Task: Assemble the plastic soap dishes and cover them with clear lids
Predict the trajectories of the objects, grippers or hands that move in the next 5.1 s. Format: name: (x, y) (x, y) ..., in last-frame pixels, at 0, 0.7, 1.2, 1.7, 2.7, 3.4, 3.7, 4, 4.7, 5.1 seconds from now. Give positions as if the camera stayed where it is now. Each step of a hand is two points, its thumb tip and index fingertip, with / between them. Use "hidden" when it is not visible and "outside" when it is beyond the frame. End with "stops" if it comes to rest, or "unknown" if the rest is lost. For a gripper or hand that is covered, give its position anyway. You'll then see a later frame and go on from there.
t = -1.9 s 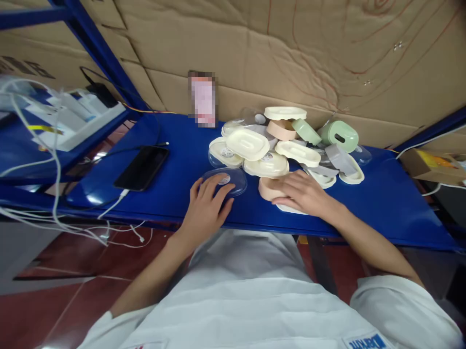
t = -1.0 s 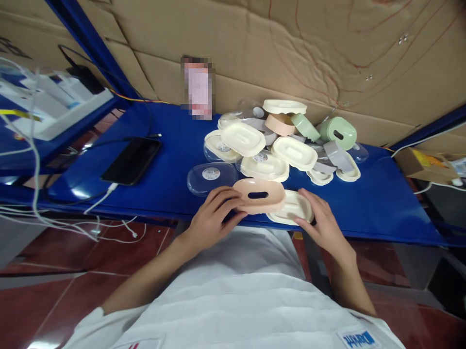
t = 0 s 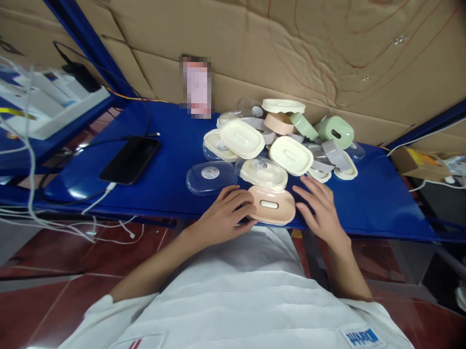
pink slotted soap dish insert: (270, 205) (263, 213) (259, 213) (258, 212) (250, 210) (252, 210) (278, 206) (310, 201) (372, 191) (372, 191)
cream soap dish base: (271, 221) (266, 231) (264, 231) (261, 231) (257, 227) (257, 229) hidden hidden hidden hidden
clear lid with sticker: (260, 169) (281, 178) (278, 197) (282, 210) (252, 207) (254, 208) (287, 202) (317, 197) (378, 189) (378, 189)
clear lid with sticker: (211, 177) (211, 177) (211, 177) (211, 177) (211, 177) (211, 177) (211, 177) (210, 177) (234, 205) (225, 199)
grey slotted soap dish insert: (336, 156) (336, 156) (336, 156) (336, 156) (336, 156) (336, 156) (336, 156) (336, 156) (340, 145) (307, 183)
left hand: (253, 216)/(254, 215) (251, 224)/(253, 223) (246, 225)/(249, 223) (242, 225)/(245, 222) (241, 221)/(251, 206) (240, 220)/(249, 209) (241, 220)/(249, 200) (213, 192)/(218, 176) (221, 221)/(229, 209) (214, 215)/(219, 204)
right hand: (298, 206)/(292, 187) (293, 203)/(293, 175) (291, 219)/(292, 195) (299, 234)/(297, 205) (278, 230)/(269, 212) (269, 235)/(265, 217) (299, 226)/(309, 206) unknown

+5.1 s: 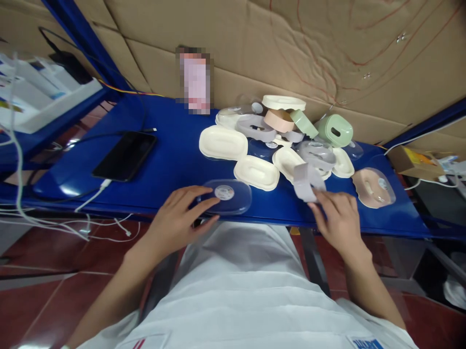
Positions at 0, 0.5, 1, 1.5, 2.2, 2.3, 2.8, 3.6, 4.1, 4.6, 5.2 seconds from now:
clear lid with sticker: (225, 197) (191, 174) (191, 174) (191, 174) (191, 174) (191, 174) (197, 173) (253, 191) (357, 160) (396, 195) (399, 195)
grey slotted soap dish insert: (308, 181) (298, 199) (274, 193) (252, 192) (253, 194) (253, 195) (251, 194) (253, 195) (354, 165) (394, 197) (396, 197)
cream soap dish base: (256, 173) (257, 173) (247, 197) (251, 212) (256, 212) (255, 213) (250, 210) (253, 211) hidden hidden hidden
cream soap dish base: (288, 163) (288, 163) (288, 163) (288, 163) (289, 165) (287, 166) (288, 175) stops
cream soap dish base: (224, 143) (224, 143) (224, 143) (224, 143) (224, 143) (224, 143) (224, 143) (224, 143) (224, 143) (226, 143) (244, 185)
left hand: (214, 213)/(219, 202) (232, 200)/(240, 182) (242, 213)/(252, 200) (244, 212)/(250, 202) (243, 213)/(248, 205) (243, 213)/(248, 205) (197, 188)/(197, 169) (245, 212)/(257, 193) (236, 201)/(242, 174) (227, 172)/(234, 152) (234, 198)/(242, 196)
right hand: (312, 205)/(309, 190) (301, 219)/(295, 206) (275, 214)/(269, 200) (262, 216)/(246, 204) (288, 185)/(287, 172) (289, 185)/(286, 176) (266, 214)/(273, 180) (267, 215)/(263, 186) (342, 193)/(380, 172) (380, 203)/(406, 199) (288, 193)/(286, 174)

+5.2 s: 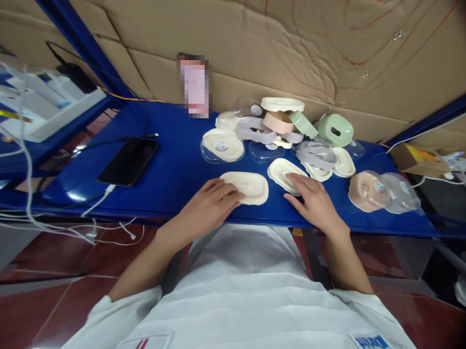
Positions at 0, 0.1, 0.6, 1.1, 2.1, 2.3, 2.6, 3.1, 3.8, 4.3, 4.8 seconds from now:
cream soap dish base: (287, 175) (282, 176) (276, 178) (277, 183) (277, 183) (277, 183) (277, 183) (269, 207) stops
grey slotted soap dish insert: (256, 130) (256, 130) (256, 130) (256, 130) (257, 138) (269, 151) (279, 176) (267, 192) stops
clear lid with sticker: (221, 148) (221, 148) (221, 148) (221, 148) (233, 176) (225, 169) (226, 169) (226, 169) (238, 172) (266, 187) (265, 188)
cream soap dish base: (244, 188) (242, 195) (213, 181) (199, 180) (172, 172) stops
left hand: (235, 200)/(242, 198) (233, 210)/(242, 208) (209, 195)/(211, 192) (200, 196)/(199, 191) (227, 202)/(233, 189) (225, 198)/(228, 180) (236, 203)/(242, 183) (250, 207)/(255, 197) (233, 185)/(237, 173) (255, 205)/(264, 197) (254, 204)/(264, 197)
right hand: (289, 195)/(286, 176) (281, 194)/(277, 179) (279, 196)/(274, 187) (228, 162)/(218, 139) (267, 148)/(260, 143) (282, 168)/(274, 157) (285, 199)/(278, 186) (278, 211)/(268, 204) (274, 210)/(282, 176) (275, 209)/(280, 178) (276, 208)/(279, 180)

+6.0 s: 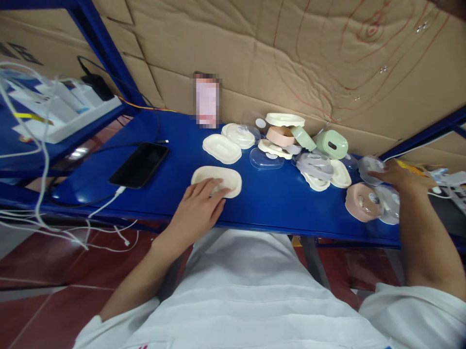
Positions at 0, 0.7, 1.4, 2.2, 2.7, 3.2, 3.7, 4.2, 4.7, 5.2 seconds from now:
cream soap dish base: (217, 181) (256, 196) (257, 198) (253, 205) (250, 199) (252, 201) (251, 203) (248, 205) hidden hidden
grey slotted soap dish insert: (315, 166) (312, 170) (305, 169) (255, 188) (248, 184) (249, 185) (250, 188) (248, 191) (247, 192) (226, 185)
clear lid with sticker: (316, 161) (316, 161) (316, 161) (316, 161) (316, 161) (310, 173) (300, 168) (249, 186) (249, 187) (227, 180)
cream soap dish base: (317, 181) (317, 181) (317, 181) (317, 181) (317, 181) (317, 181) (317, 181) (317, 181) (317, 181) (289, 200)
left hand: (224, 200)/(232, 191) (238, 208)/(249, 205) (241, 211)/(252, 202) (242, 207)/(249, 195) (239, 201)/(245, 191) (236, 203)/(244, 194) (240, 205)/(244, 190) (242, 206)/(240, 177) (242, 207)/(239, 180) (219, 198)/(211, 177)
right hand: (369, 163)/(383, 167) (314, 170)/(311, 168) (308, 175)/(305, 172) (261, 211)/(248, 202) (261, 202)/(249, 194) (312, 180)/(305, 165) (301, 177)/(300, 161) (257, 205)/(247, 183) (256, 206)/(246, 184) (267, 194)/(262, 171)

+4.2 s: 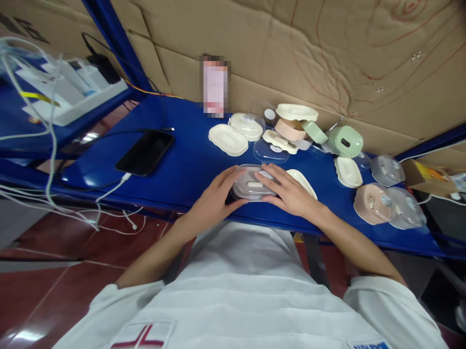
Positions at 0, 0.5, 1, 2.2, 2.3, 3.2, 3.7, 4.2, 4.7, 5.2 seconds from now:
grey slotted soap dish insert: (254, 185) (253, 186) (232, 177) (198, 158) stops
clear lid with sticker: (256, 180) (255, 181) (233, 172) (197, 153) stops
cream soap dish base: (302, 182) (302, 182) (295, 197) (248, 182) (246, 180) (250, 201) (254, 200) (253, 205) hidden hidden
pink slotted soap dish insert: (291, 130) (291, 130) (291, 130) (291, 130) (291, 130) (262, 184) (258, 184) (259, 188) (252, 188) (255, 188)
cream soap dish base: (280, 142) (280, 142) (280, 142) (285, 150) (283, 156) (280, 161) (280, 161) (296, 167) (311, 181) (311, 181)
left hand: (246, 199)/(246, 170) (247, 201)/(245, 173) (223, 191)/(217, 168) (242, 195)/(245, 191) (242, 193)/(244, 189) (244, 206)/(241, 197) (245, 203)/(248, 196) (247, 210)/(247, 200) (246, 208)/(252, 190) (246, 205)/(255, 187)
right hand: (262, 200)/(253, 176) (261, 201)/(252, 178) (273, 189)/(269, 165) (285, 167)/(282, 160) (282, 172)/(278, 166) (257, 202)/(247, 189) (273, 189)/(262, 172) (286, 173)/(284, 166) (259, 206)/(246, 196) (270, 181)/(259, 165)

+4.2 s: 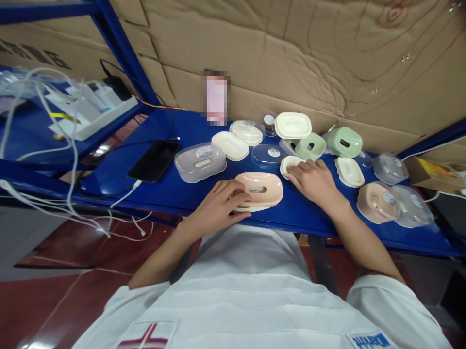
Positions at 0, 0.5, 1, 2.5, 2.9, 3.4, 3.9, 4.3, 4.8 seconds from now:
pink slotted soap dish insert: (258, 189) (252, 190) (255, 190) (259, 185) (249, 187) (247, 186) (246, 187) (244, 187) (243, 189)
clear lid with sticker: (269, 155) (269, 155) (272, 155) (284, 162) (252, 176) (249, 182) (248, 183) (246, 183) (243, 186)
cream soap dish base: (295, 169) (310, 181) stops
left hand: (249, 212)/(249, 202) (248, 210)/(253, 193) (248, 207)/(256, 190) (244, 202)/(250, 173) (241, 202)/(242, 180) (238, 200)/(238, 192) (238, 200)/(238, 190) (241, 204)/(238, 190) (240, 204)/(238, 193)
right hand: (285, 174)/(284, 168) (261, 208)/(247, 199) (270, 183)/(260, 168) (284, 169)/(277, 156) (273, 186)/(262, 171) (264, 200)/(250, 181) (263, 197)/(248, 181) (262, 197)/(246, 184) (262, 199)/(251, 184)

